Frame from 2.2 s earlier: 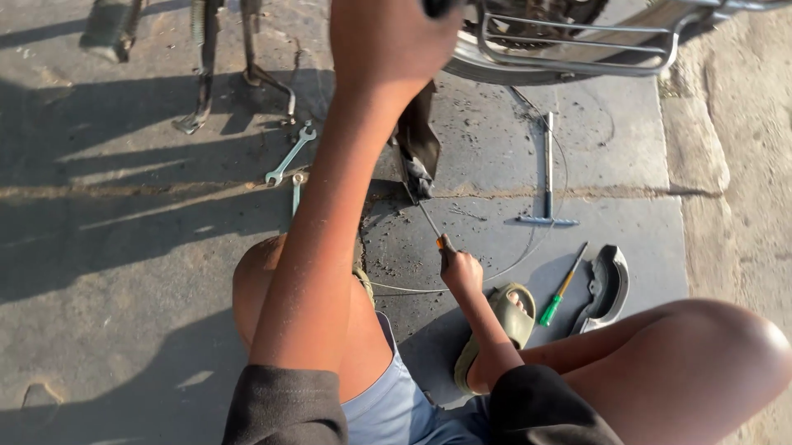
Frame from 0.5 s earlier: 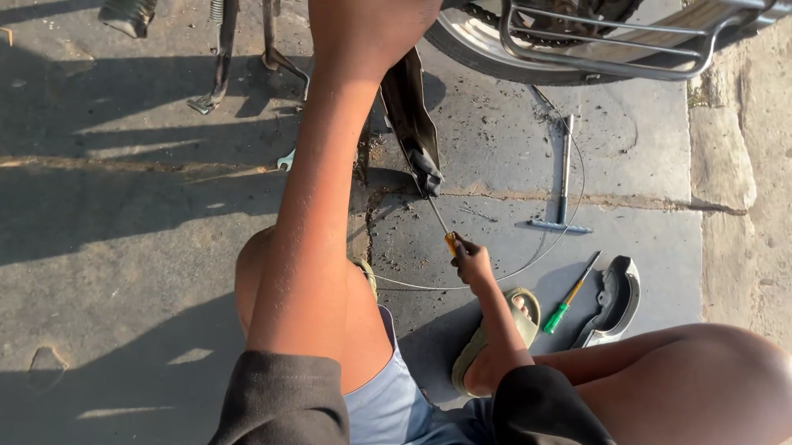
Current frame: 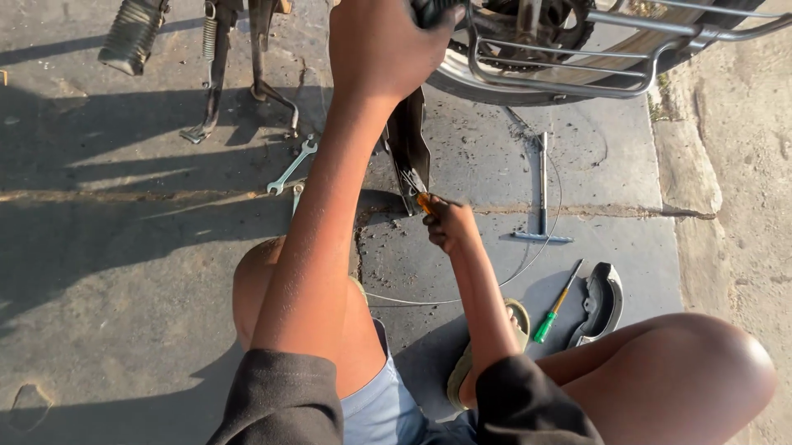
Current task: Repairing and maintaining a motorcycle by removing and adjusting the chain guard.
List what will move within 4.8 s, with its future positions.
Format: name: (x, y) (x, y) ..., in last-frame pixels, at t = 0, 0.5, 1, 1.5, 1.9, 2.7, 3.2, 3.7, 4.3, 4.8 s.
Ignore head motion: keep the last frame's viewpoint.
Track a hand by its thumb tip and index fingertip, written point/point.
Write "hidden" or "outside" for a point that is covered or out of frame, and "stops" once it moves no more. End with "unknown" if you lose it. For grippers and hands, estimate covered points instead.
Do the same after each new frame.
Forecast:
orange-handled screwdriver: (420, 195) (415, 202) (412, 196) (410, 194) (413, 189) (415, 200) (409, 183) (431, 205) (415, 192) (402, 195)
grey chain guard half with black plug: (407, 124) (406, 129) (405, 135) (404, 127) (402, 129) (395, 132) (395, 126) (395, 134) (396, 127) (391, 126)
right hand: (436, 195)/(426, 197) (427, 215)/(426, 211) (421, 210)/(420, 191) (418, 208)/(416, 190) (419, 210)/(417, 196) (424, 212)/(421, 200) (434, 219)/(428, 186) (439, 217)/(436, 204) (426, 211)/(421, 191) (415, 218)/(408, 218)

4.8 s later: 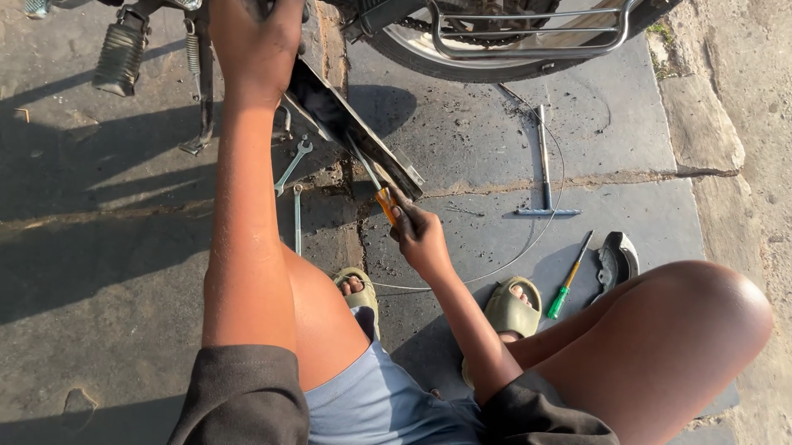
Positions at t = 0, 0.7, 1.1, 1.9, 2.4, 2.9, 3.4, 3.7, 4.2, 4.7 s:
orange-handled screwdriver: (379, 189) (397, 197) (383, 171) (400, 259) (355, 233) (319, 164) (292, 178) (293, 160) (414, 250) (472, 276)
dark cleaning rag: hidden hidden hidden (351, 132) (351, 135) (344, 130) (392, 187) (409, 208) (429, 230) (431, 245)
grey chain guard half with black plug: (337, 120) (375, 125) (383, 127) (371, 127) (363, 114) (351, 109) (347, 103) (357, 101) (398, 128) (361, 110)
left hand: outside outside/(374, 46) outside/(391, 21) outside/(353, 10) outside/(346, 29) outside/(341, 14) outside/(339, 10) (250, 1)/(350, 7) (339, 14)/(412, 29) outside/(310, 27)
right hand: (394, 210)/(389, 211) (411, 191)/(406, 210) (452, 191)/(433, 213) (398, 220)/(399, 232) (380, 164)/(369, 166) (369, 160)/(371, 151) (354, 174)/(352, 114) (356, 160)/(341, 105) (421, 258)/(417, 235) (454, 263)/(460, 250)

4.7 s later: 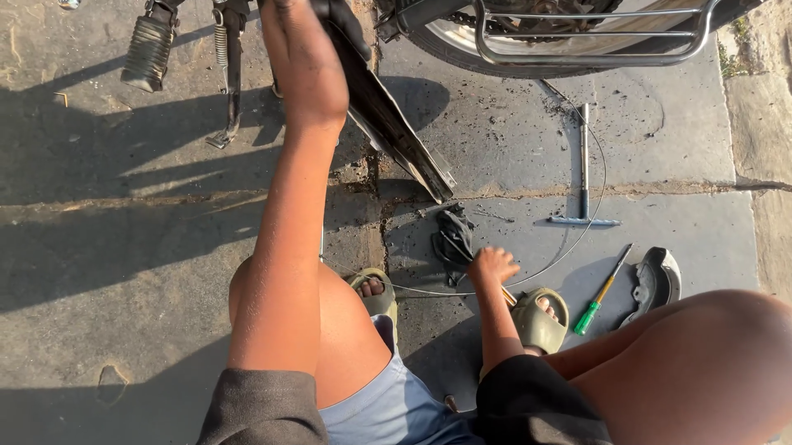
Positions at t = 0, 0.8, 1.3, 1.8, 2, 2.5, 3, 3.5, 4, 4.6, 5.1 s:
orange-handled screwdriver: (493, 279) (478, 272) stops
dark cleaning rag: (452, 241) (421, 201) (419, 204) (427, 224) (442, 231) (442, 230) (484, 188) (424, 200) (422, 180) (403, 174) (397, 169)
grey chain guard half with black plug: (381, 114) (393, 116) (381, 99) (392, 102) (408, 119) (396, 120) (398, 131) (401, 140) (419, 131) (403, 149) (387, 144)
left hand: outside/(330, 22) (296, 0)/(363, 15) outside/(378, 10) outside/(386, 20) outside/(400, 40) outside/(377, 37) unknown
right hand: (474, 261)/(482, 247) (430, 201)/(430, 176) (422, 201)/(429, 177) (433, 211)/(426, 183) (443, 216)/(432, 201) (446, 212)/(438, 202) (488, 202)/(493, 181) (424, 195)/(423, 184) (423, 180)/(421, 194) (408, 173)/(402, 164) (405, 161)/(401, 164)

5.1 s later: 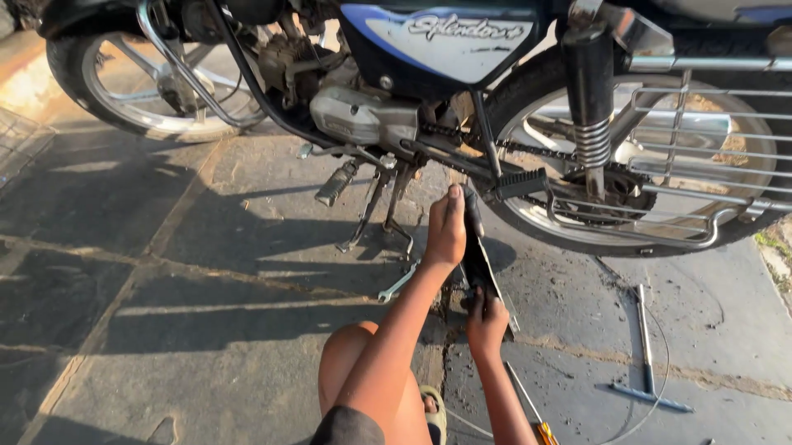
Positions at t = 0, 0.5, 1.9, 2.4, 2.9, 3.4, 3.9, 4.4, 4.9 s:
dark cleaning rag: (473, 297) (496, 293) (473, 304) (472, 292) (488, 296) (544, 333) (538, 241) (500, 270) (511, 382)
grey chain guard half with black plug: (479, 262) (509, 273) (500, 287) (513, 288) (499, 274) (502, 282) (524, 298) (490, 262) (522, 290)
left hand: (456, 192)/(472, 219) (489, 210)/(508, 234) (449, 202)/(468, 224) (425, 209)/(475, 236) (419, 191)/(465, 212) (487, 205)/(498, 231) (502, 223)/(508, 177) (500, 214)/(488, 165) (507, 243)/(534, 179)
right hand: (480, 293)/(476, 295) (499, 292)/(492, 290) (461, 312)/(469, 289) (457, 310)/(471, 284) (474, 319)/(472, 295) (566, 350)/(546, 323) (501, 287)/(495, 231) (505, 277)/(491, 257) (518, 370)/(519, 364)

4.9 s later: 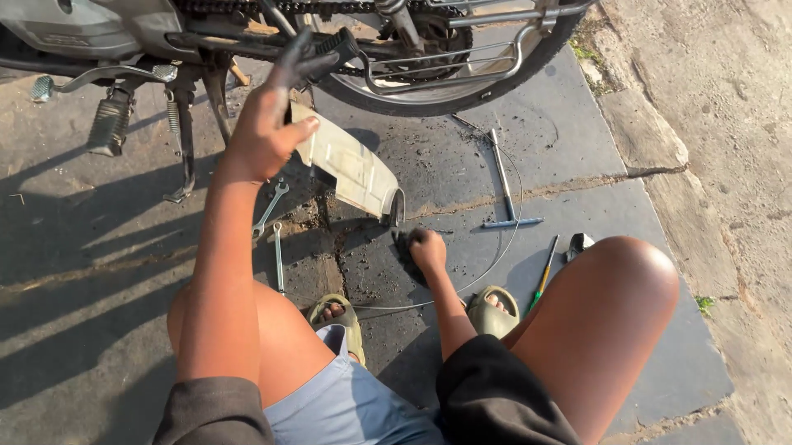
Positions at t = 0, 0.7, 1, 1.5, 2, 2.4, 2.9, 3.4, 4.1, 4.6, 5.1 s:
dark cleaning rag: (410, 253) (444, 280) stops
grey chain guard half with black plug: (346, 167) (313, 193) (310, 181) (335, 187) (375, 177) (376, 176) (363, 192) (403, 219) (403, 229) (398, 224) (398, 224)
narrow silver chain guard half: (579, 246) (579, 246) (579, 246) (579, 246) (579, 246) (579, 246) (579, 246) (579, 246) (579, 246) (579, 246) (626, 338)
left hand: (315, 121)/(293, 24) (232, 135)/(229, 102) (240, 117)/(221, 121) (279, 103)/(254, 100) (263, 117)/(236, 128) (254, 128)/(209, 122) (262, 149)/(190, 131) (254, 152)/(224, 156) (328, 140)/(294, 123) (342, 156)/(321, 145) (327, 129)/(315, 118)
right hand: (414, 240)/(414, 234) (390, 214)/(394, 181) (362, 213)/(362, 199) (394, 216)/(396, 213) (457, 182)/(458, 175) (468, 172)/(467, 170) (435, 191)/(434, 192) (442, 227)/(442, 219) (409, 208)/(410, 202) (536, 369)/(576, 377) (602, 354)/(568, 363)

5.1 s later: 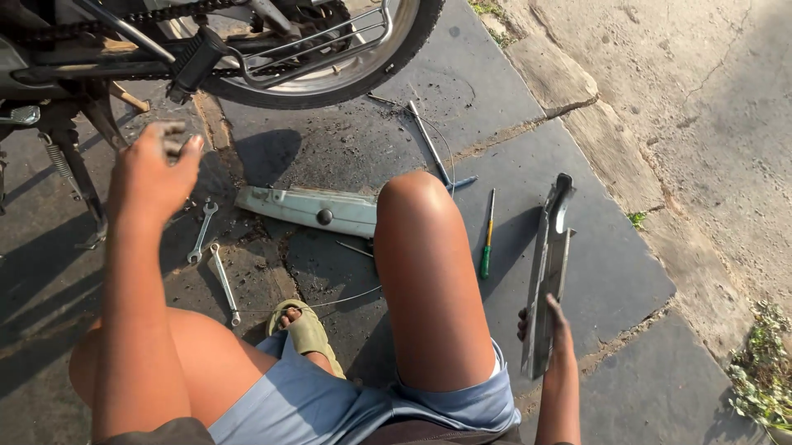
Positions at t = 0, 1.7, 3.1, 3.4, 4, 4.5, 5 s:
narrow silver chain guard half: (548, 274) (481, 137) (452, 164) (441, 166) (414, 55) (387, 43) (390, 35)
left hand: (198, 142)/(184, 133) (481, 118)/(470, 78) (414, 148)/(401, 126) (372, 157)/(364, 141) (219, 11)/outside (272, 1)/outside outside/(283, 2)

